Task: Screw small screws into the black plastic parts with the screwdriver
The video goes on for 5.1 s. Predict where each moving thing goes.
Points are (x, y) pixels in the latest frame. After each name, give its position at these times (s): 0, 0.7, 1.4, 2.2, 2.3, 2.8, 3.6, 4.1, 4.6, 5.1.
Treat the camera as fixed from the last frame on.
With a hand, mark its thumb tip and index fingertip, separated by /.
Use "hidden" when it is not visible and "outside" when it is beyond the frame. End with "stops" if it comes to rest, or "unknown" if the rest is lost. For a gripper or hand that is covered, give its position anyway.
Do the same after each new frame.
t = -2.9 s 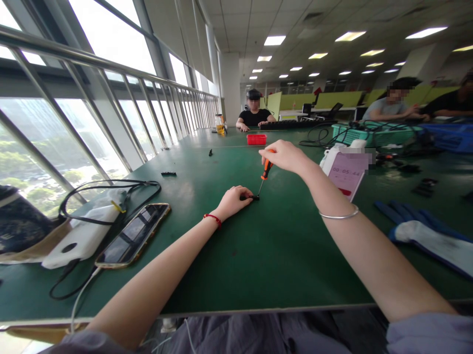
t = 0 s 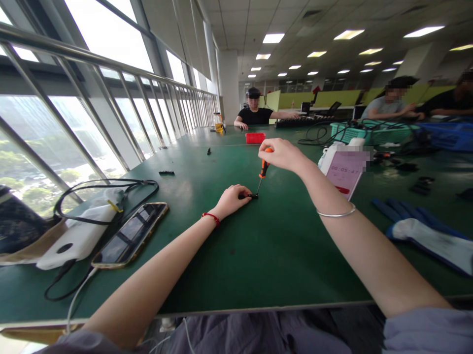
right hand: (259, 155)/(260, 158) (258, 154)/(262, 158) (257, 156)/(262, 159) (258, 156)/(260, 155) (258, 156)/(260, 155) (257, 155)/(262, 161) (256, 153)/(262, 159) (253, 156)/(259, 163) (255, 160)/(256, 159) (252, 160)/(251, 154)

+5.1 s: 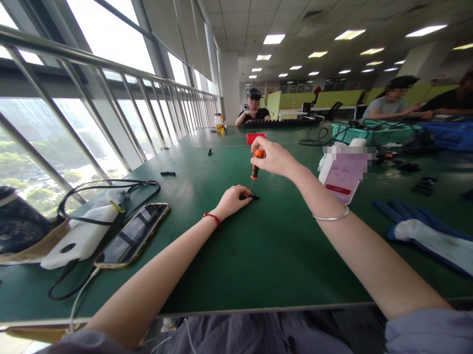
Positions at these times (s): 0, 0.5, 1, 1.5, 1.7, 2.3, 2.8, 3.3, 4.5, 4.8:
right hand: (252, 160)/(252, 155) (246, 161)/(251, 159) (249, 157)/(252, 161) (251, 159)/(251, 157) (249, 159)/(253, 160) (250, 165)/(250, 157) (243, 163)/(251, 160) (245, 159)/(251, 160) (262, 154)/(265, 161) (262, 154)/(265, 162)

